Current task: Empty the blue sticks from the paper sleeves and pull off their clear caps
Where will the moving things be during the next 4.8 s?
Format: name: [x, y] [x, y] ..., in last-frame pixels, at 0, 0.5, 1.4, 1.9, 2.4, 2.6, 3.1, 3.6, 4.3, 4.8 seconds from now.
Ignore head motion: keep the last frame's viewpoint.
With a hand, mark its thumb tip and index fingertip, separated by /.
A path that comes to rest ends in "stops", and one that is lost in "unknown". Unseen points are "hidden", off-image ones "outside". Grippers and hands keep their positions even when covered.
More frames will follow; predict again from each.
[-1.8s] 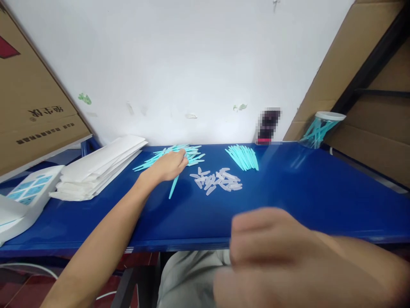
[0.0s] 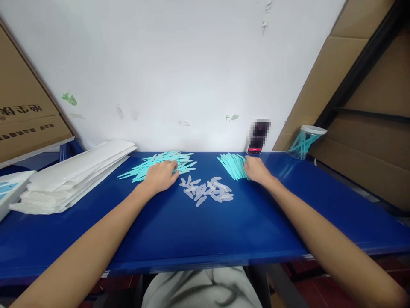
turquoise plastic stick: hidden hidden [212, 173] [204, 175] [212, 165] [235, 159] hidden hidden hidden hidden
turquoise plastic stick: hidden hidden hidden hidden hidden hidden hidden hidden [185, 159] [203, 168]
clear plastic cap: hidden hidden [223, 153] [192, 168] hidden hidden hidden hidden hidden hidden
left hand: [178, 170]/[176, 170] [174, 173]/[174, 174] [211, 182]/[208, 186] [193, 162]/[190, 169] [176, 150]/[174, 160] [183, 161]/[177, 170] [178, 170]/[177, 172] [175, 174]/[176, 175] [183, 163]/[182, 164] [199, 164]/[192, 164]
right hand: [247, 162]/[244, 164] [242, 167]/[238, 162] [210, 175]/[223, 189] [210, 179]/[215, 188] [220, 169]/[218, 174] [237, 160]/[231, 160] [243, 164]/[238, 160] [240, 166]/[239, 161] [225, 169]/[222, 173] [212, 177]/[207, 177]

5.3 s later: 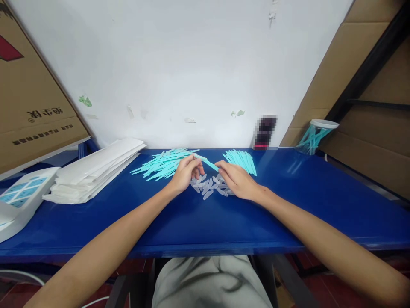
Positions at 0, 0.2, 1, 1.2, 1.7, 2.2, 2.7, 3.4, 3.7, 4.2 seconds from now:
turquoise plastic stick: [211, 165] [212, 165] [239, 155] [245, 155] hidden hidden hidden hidden hidden hidden
left hand: [203, 159]/[201, 166] [198, 155]/[196, 167] [200, 163]/[192, 175] [203, 171]/[196, 177] [189, 169]/[192, 164] [190, 170]/[192, 167] [192, 168]/[195, 165] [194, 170]/[196, 168] stops
right hand: [220, 170]/[213, 170] [221, 170]/[215, 170] [242, 158]/[235, 152] [247, 158]/[244, 151] [248, 161]/[245, 153] [249, 161]/[247, 156] [244, 161]/[243, 158] [234, 163]/[231, 167] stops

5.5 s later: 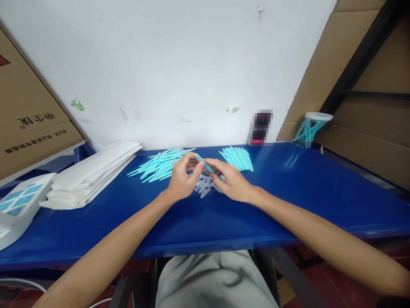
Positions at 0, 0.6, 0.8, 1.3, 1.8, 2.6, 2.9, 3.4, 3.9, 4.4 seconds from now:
turquoise plastic stick: [208, 168] [206, 169] [220, 158] [245, 151] hidden hidden hidden hidden hidden hidden
turquoise plastic stick: hidden hidden hidden hidden hidden hidden hidden [195, 167] [205, 166] [209, 171]
clear plastic cap: [198, 158] [194, 167] [196, 167] hidden hidden hidden hidden hidden hidden hidden
clear plastic cap: hidden hidden hidden hidden hidden hidden hidden [197, 153] [194, 162] hidden
left hand: [202, 164]/[200, 164] [197, 163]/[190, 174] [195, 163]/[186, 173] [197, 165]/[183, 170] [185, 169]/[186, 166] [190, 167]/[189, 169] [188, 162]/[187, 165] [190, 161]/[193, 160] [197, 164]/[199, 168] [197, 163]/[189, 176]
right hand: [212, 175]/[200, 162] [209, 172]/[214, 175] [225, 161]/[223, 162] [249, 153]/[246, 153] [245, 157]/[241, 148] [241, 158]/[238, 155] [236, 157]/[234, 152] [209, 177]/[202, 167] [211, 172]/[201, 169] [208, 172]/[214, 175]

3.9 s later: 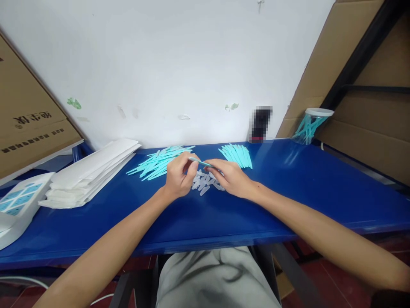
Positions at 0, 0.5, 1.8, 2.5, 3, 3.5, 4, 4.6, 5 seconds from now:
turquoise plastic stick: hidden hidden hidden hidden [167, 147] [207, 160] [233, 142] hidden hidden
clear plastic cap: hidden hidden hidden hidden [168, 143] [193, 157] hidden hidden hidden
left hand: [196, 162]/[198, 166] [196, 161]/[188, 174] [183, 165]/[179, 165] [186, 166]/[182, 168] [171, 147]/[169, 147] [198, 156]/[194, 164] [181, 149]/[179, 161] [182, 162]/[181, 162] [180, 165]/[179, 162]
right hand: [210, 169]/[200, 166] [207, 170]/[213, 173] [243, 155]/[241, 149] [241, 155]/[239, 153] [210, 169]/[202, 155] [209, 165]/[206, 161] [236, 147]/[231, 144] [242, 152]/[238, 152] [243, 153]/[238, 152]

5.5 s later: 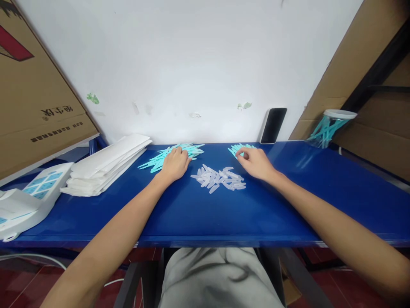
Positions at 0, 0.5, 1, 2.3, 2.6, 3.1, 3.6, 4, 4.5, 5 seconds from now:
turquoise plastic stick: hidden [211, 172] [215, 162] hidden hidden hidden hidden hidden hidden hidden
turquoise plastic stick: hidden hidden hidden hidden hidden hidden [179, 137] [221, 164] [223, 159] [250, 147]
left hand: [190, 157]/[186, 159] [198, 145]/[196, 158] [200, 146]/[198, 159] [188, 157]/[188, 149] [187, 157]/[189, 151] [188, 156]/[190, 154] [180, 138]/[180, 138] [218, 169]/[224, 167] [211, 163]/[207, 164] [212, 168]/[213, 165]
right hand: [241, 157]/[236, 159] [217, 170]/[225, 181] [220, 167]/[225, 180] [255, 154]/[251, 151] [252, 154]/[249, 153] [234, 156]/[233, 166] [227, 163]/[231, 173] [228, 162]/[222, 149] [233, 159]/[235, 165] [258, 148]/[255, 153]

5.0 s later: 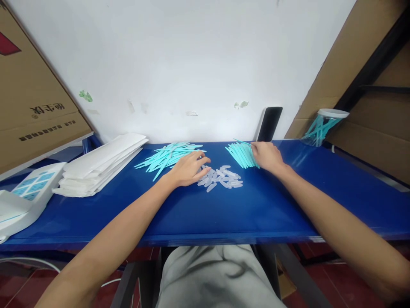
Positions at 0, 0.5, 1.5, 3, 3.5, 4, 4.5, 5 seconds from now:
turquoise plastic stick: hidden hidden hidden [219, 148] [252, 150] hidden hidden hidden
left hand: [209, 167]/[210, 163] [189, 160]/[191, 159] [192, 155]/[193, 157] [187, 142]/[189, 154] [203, 163]/[194, 173] [187, 156]/[187, 156] [184, 159]/[185, 157] [182, 155]/[185, 153]
right hand: [254, 146]/[251, 151] [252, 151]/[249, 151] [237, 157]/[234, 161] [231, 152]/[229, 154] [253, 145]/[249, 142] [250, 153]/[248, 150] [247, 154]/[246, 150] [236, 157]/[234, 161]

